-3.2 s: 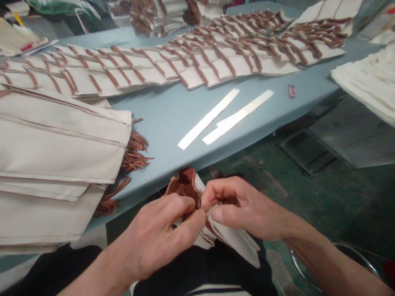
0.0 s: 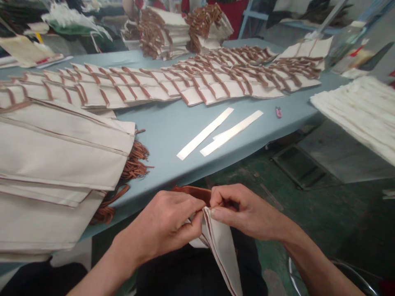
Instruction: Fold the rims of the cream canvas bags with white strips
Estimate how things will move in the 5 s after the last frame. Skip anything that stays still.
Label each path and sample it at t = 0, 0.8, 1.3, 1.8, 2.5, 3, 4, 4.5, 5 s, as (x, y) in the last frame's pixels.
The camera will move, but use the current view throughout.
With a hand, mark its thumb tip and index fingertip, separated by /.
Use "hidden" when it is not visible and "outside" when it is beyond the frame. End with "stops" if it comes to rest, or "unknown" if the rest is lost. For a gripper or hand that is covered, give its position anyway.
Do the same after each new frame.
cream canvas bag with brown lining: (211, 230) (207, 228) (208, 232) (208, 232) (208, 235) (206, 238) (202, 242) (199, 247) (196, 243)
left hand: (201, 210)/(206, 223) (203, 215)/(200, 233) (201, 218)/(203, 235) (201, 217)/(201, 235) (203, 221)/(200, 241) (210, 230)/(201, 242) (205, 229)/(200, 237) (209, 236)/(195, 243) (194, 221)/(183, 235)
right hand: (209, 215)/(224, 219) (208, 222)/(219, 224) (217, 219)/(208, 221) (216, 221)/(207, 221) (213, 221)/(212, 226) (209, 222)/(208, 231) (210, 221)/(209, 230) (209, 224)/(214, 234) (203, 215)/(206, 227)

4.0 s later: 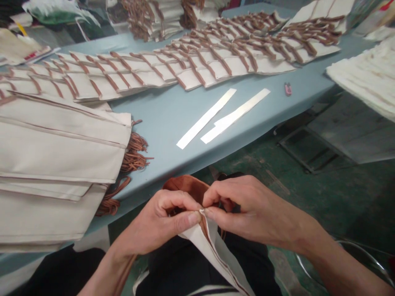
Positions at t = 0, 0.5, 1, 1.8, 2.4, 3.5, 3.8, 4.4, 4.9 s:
cream canvas bag with brown lining: (204, 230) (200, 236) (198, 230) (199, 234) (203, 227) (203, 235) (204, 238) (195, 237) (199, 224)
left hand: (205, 217)/(202, 225) (209, 224)/(196, 231) (195, 209)/(184, 224) (190, 219)/(195, 228) (189, 218)/(199, 216) (186, 217)/(191, 227) (189, 229)/(197, 234) (198, 221)/(179, 248) (199, 216)/(191, 233)
right hand: (211, 209)/(211, 218) (210, 212)/(216, 222) (204, 203)/(208, 214) (209, 218)/(209, 222) (208, 218)/(209, 221) (201, 220)/(209, 231) (204, 234)/(209, 242) (205, 221)/(207, 237) (202, 205)/(211, 215)

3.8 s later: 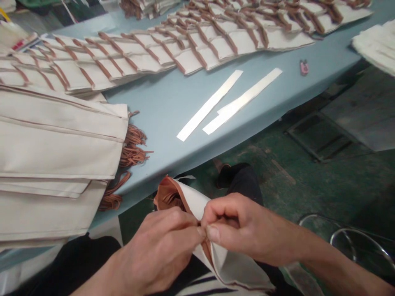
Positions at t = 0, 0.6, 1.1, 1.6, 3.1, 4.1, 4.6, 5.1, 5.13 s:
cream canvas bag with brown lining: (207, 238) (197, 236) (201, 222) (205, 223) (201, 221) (184, 175) (180, 169) (177, 162) (177, 161)
left hand: (190, 230)/(199, 235) (200, 222)/(180, 247) (201, 215)/(194, 232) (196, 208)/(194, 224) (198, 198)/(185, 222) (173, 163)/(177, 171) unknown
right hand: (207, 233)/(213, 241) (207, 220)/(210, 235) (204, 202)/(215, 213) (210, 209)/(210, 209) (199, 192)/(209, 204) (187, 142)/(188, 143) unknown

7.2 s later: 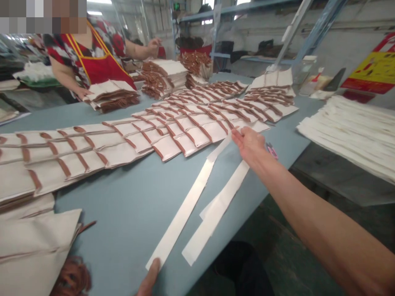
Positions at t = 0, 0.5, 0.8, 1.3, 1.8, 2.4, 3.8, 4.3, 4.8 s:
white fabric strip: (219, 150) (212, 175) (200, 214) hidden outside outside hidden hidden hidden

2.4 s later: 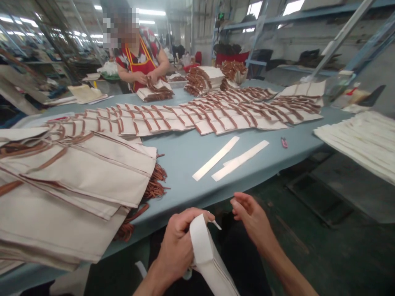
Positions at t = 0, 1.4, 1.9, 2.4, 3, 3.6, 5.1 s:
cream canvas bag with brown lining: (211, 273) hidden hidden (201, 247) (200, 242) (200, 241) (201, 238)
white fabric strip: (201, 238) hidden hidden hidden (219, 247) (221, 248) (222, 252)

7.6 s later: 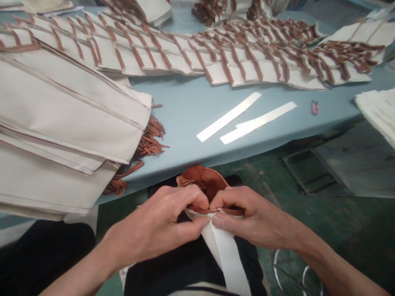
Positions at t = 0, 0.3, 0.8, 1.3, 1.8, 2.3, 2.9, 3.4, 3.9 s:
cream canvas bag with brown lining: (209, 214) (214, 215) (218, 212) (218, 214) (216, 214) (216, 213) (219, 219) (219, 225) (217, 226)
white fabric strip: (230, 257) (237, 254) (238, 247) (236, 250) (229, 254) (232, 258) (235, 266) (238, 274) (233, 279)
left hand: (201, 216)/(201, 217) (210, 214)/(214, 220) (209, 203)/(210, 215) (203, 210)/(203, 220) (205, 215)/(202, 223) (210, 222)/(213, 228) (203, 225)/(217, 232) (226, 226)/(201, 244) (221, 242)/(203, 256)
right hand: (213, 219)/(217, 225) (217, 219)/(223, 226) (221, 213)/(228, 221) (218, 215)/(226, 222) (221, 221)/(230, 230) (221, 224)/(236, 231) (226, 232)/(227, 236) (234, 236)/(240, 248) (232, 242)/(233, 253)

